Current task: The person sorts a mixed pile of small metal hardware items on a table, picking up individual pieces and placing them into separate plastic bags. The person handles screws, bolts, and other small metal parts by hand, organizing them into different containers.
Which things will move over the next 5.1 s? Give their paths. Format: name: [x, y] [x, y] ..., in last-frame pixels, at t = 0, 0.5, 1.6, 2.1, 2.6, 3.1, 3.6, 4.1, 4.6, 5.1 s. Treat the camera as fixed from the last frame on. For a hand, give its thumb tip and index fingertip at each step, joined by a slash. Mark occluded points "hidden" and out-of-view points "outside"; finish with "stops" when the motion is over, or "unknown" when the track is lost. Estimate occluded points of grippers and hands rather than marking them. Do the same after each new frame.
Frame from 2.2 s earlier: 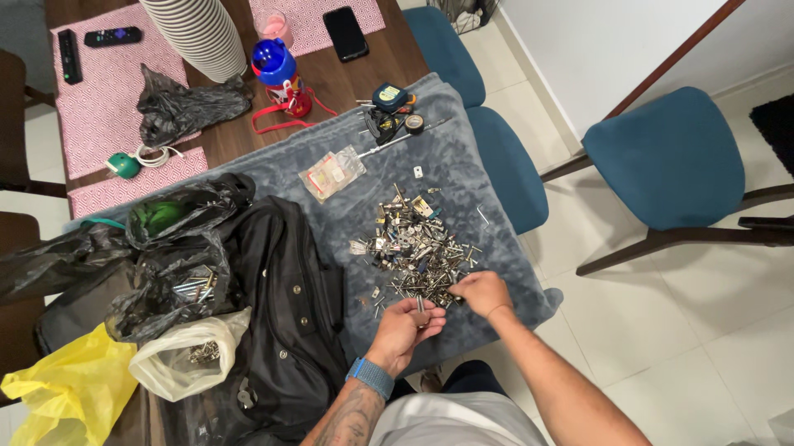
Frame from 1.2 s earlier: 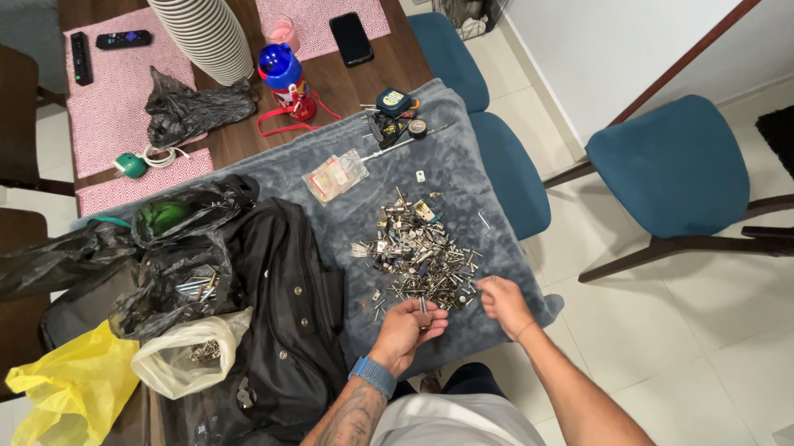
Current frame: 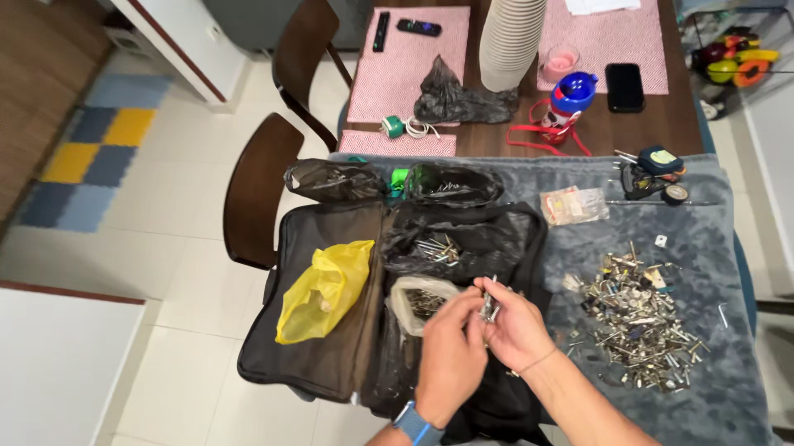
long silver bolts: [490, 301] [423, 250] hidden hidden hidden hidden hidden hidden hidden hidden
small bunch of metal bolts: [489, 311] [427, 251] hidden hidden hidden hidden hidden hidden hidden hidden
handful of dark screws: hidden hidden hidden hidden [687, 352] [670, 345] [692, 344] hidden hidden hidden
left hand: [476, 314]/[480, 299] [388, 258]/[392, 244] [602, 368]/[601, 357] [637, 399]/[629, 388] [646, 382]/[638, 374] [653, 380]/[643, 372] [645, 379]/[636, 370] [647, 376]/[637, 368] [649, 389]/[641, 380] [631, 391]/[623, 383]
right hand: [492, 282]/[479, 284] [429, 257]/[424, 246] [661, 395]/[660, 388] [683, 354]/[695, 346] [687, 341]/[689, 344] [671, 350]/[664, 339] [677, 345]/[677, 338] [676, 351]/[674, 344] [740, 371]/[736, 369] [689, 372]/[689, 374]

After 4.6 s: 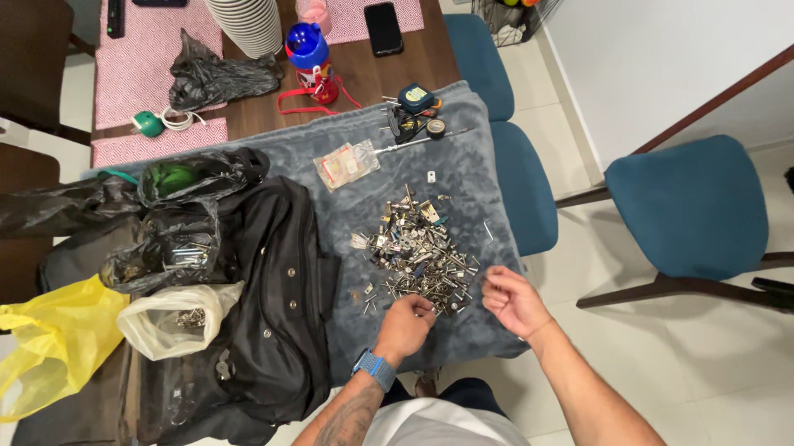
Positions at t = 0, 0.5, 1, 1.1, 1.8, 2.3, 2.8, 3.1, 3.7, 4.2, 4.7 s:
handful of dark screws: hidden hidden hidden hidden [465, 304] [463, 301] [445, 294] [432, 304] [404, 326] [369, 346] [377, 347]
left hand: [432, 315]/[429, 308] [428, 320]/[425, 314] [434, 328]/[431, 322] [436, 327]/[434, 321] [430, 324]/[427, 319] [417, 323]/[417, 319] [405, 346]/[406, 339] [404, 339]/[405, 333] [394, 299]/[416, 309] [370, 323]/[381, 335] [376, 326]/[389, 338]
right hand: [493, 276]/[491, 275] [469, 288]/[473, 288] [467, 290]/[473, 282] [470, 287]/[475, 280] [459, 308]/[464, 298] [460, 289]/[461, 303] [434, 299]/[446, 292] [448, 296]/[454, 300] [413, 300]/[403, 309] [431, 290]/[427, 294] [426, 303]/[425, 296]

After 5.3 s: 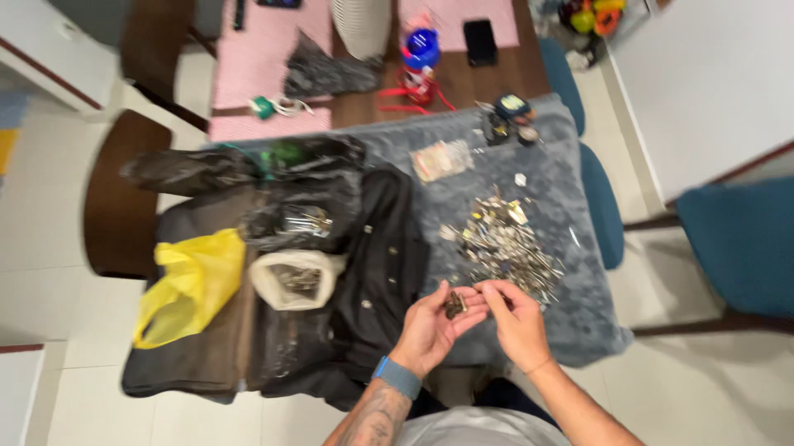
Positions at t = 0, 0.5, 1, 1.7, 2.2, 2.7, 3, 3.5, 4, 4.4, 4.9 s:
white translucent plastic bag: [295, 279] [295, 279] [295, 279] [295, 279] [295, 279] [295, 279] [295, 279] [295, 279] [287, 260] [286, 267] [293, 280]
handful of dark screws: [454, 304] hidden hidden [326, 166] [281, 165] [310, 219] hidden hidden hidden hidden hidden
left hand: [441, 281]/[470, 292] [368, 271]/[378, 267] [264, 241]/[273, 245] [247, 162]/[251, 158] [243, 182]/[243, 179] [261, 217]/[264, 216] [256, 208]/[261, 199] [269, 215]/[272, 201] [266, 270]/[251, 264] [253, 277]/[235, 268] [396, 294]/[396, 284]
right hand: [488, 293]/[479, 289] [383, 254]/[353, 270] [312, 218]/[314, 239] [319, 147]/[316, 154] [270, 144]/[268, 158] [309, 203]/[307, 209] [318, 197]/[313, 202] [371, 239]/[365, 243] [314, 250]/[315, 234] [331, 262]/[341, 244] [435, 313]/[440, 308]

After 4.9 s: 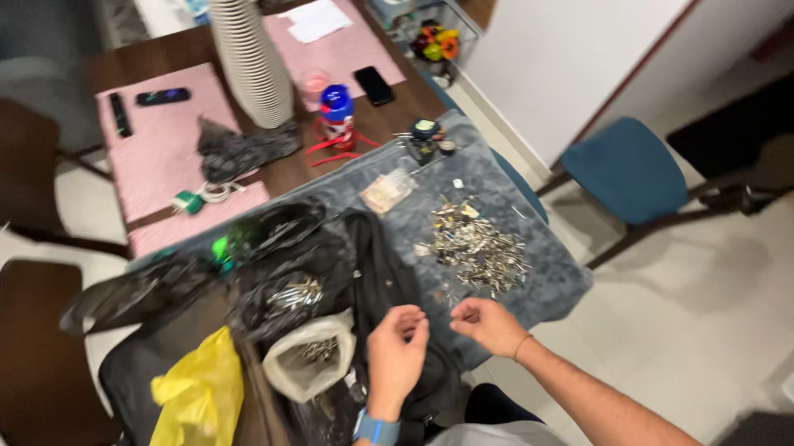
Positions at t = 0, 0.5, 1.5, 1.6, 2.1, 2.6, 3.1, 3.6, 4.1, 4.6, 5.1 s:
cylindrical metal fitting: hidden hidden hidden hidden hidden hidden [486, 239] [503, 231] [519, 224] [489, 249] [418, 297]
left hand: [425, 322]/[419, 313] [485, 300]/[473, 293] [480, 281]/[469, 280] [480, 280]/[469, 279] [479, 282]/[470, 281] [477, 286]/[469, 285] [482, 285]/[471, 284] [494, 288]/[484, 287] [508, 287]/[498, 287] [489, 291]/[479, 291] [421, 309]/[422, 302]
right hand: [455, 325]/[456, 319] [506, 266]/[503, 261] [475, 249]/[467, 230] [473, 254]/[465, 236] [476, 251]/[473, 244] [476, 239]/[470, 232] [480, 246]/[476, 225] [501, 228]/[492, 225] [524, 231]/[506, 212] [488, 226]/[473, 242] [410, 300]/[397, 295]

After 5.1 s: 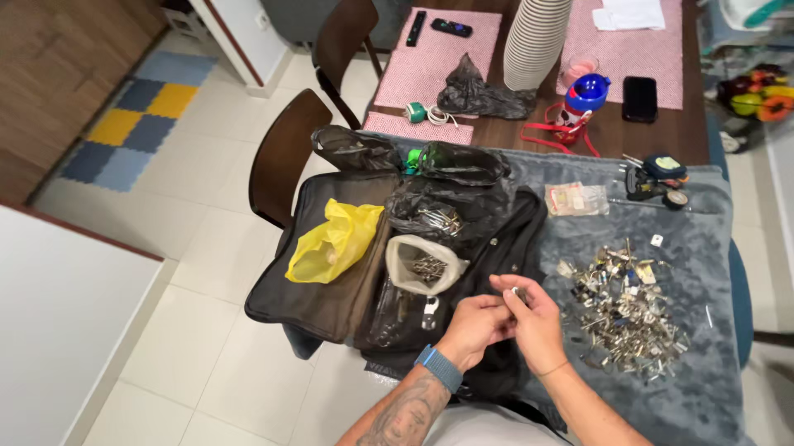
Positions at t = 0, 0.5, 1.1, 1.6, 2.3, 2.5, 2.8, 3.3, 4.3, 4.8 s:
cylindrical metal fitting: [517, 295] [475, 297] [462, 296] [465, 298] [448, 272] [439, 269] [427, 263] hidden hidden hidden
flat brass latch plate: [645, 273] [645, 273] [645, 273] [645, 273] [645, 273] [645, 273] [645, 273] [645, 273] [648, 270] [615, 302]
left hand: [512, 306]/[517, 303] [476, 299]/[483, 293] [454, 297]/[461, 287] [449, 311]/[459, 288] [407, 269]/[388, 260] [414, 272]/[402, 264] [409, 276]/[400, 267] [398, 278]/[392, 267] [593, 338]/[586, 331] [600, 291]/[601, 295]
right hand: [509, 290]/[500, 279] [502, 297]/[493, 287] [478, 300]/[481, 285] [480, 286]/[466, 286] [455, 274]/[451, 264] [436, 277]/[439, 262] [429, 274]/[437, 257] [467, 297]/[467, 283] [647, 281]/[654, 269] [621, 294]/[619, 290]

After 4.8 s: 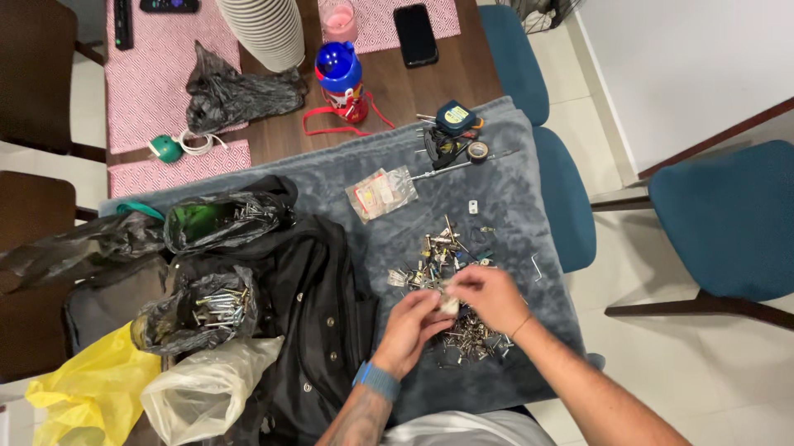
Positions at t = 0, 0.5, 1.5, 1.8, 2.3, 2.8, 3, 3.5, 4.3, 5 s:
flat brass latch plate: [449, 304] [396, 319] [391, 326] [388, 329] [379, 329] [368, 328] [372, 329] [375, 334] [385, 331] [383, 340]
small metal bracket: hidden hidden [444, 276] [450, 273] [405, 284] [406, 301] [408, 300] [393, 337] [400, 333] [398, 340]
left hand: [433, 298]/[438, 295] [409, 305]/[412, 298] [407, 305]/[407, 302] [404, 300]/[405, 301] [389, 287]/[388, 297] [380, 299]/[409, 277] [384, 301]/[411, 282] [383, 306]/[396, 312] [389, 305]/[403, 310] [389, 311]/[402, 314]
right hand: [455, 288]/[454, 282] [447, 246]/[444, 236] [434, 259]/[429, 260] [436, 252]/[426, 259] [418, 281]/[412, 281] [422, 303]/[408, 283] [439, 285]/[429, 270] [469, 265]/[465, 258] [464, 265]/[459, 260] [442, 277]/[447, 273]

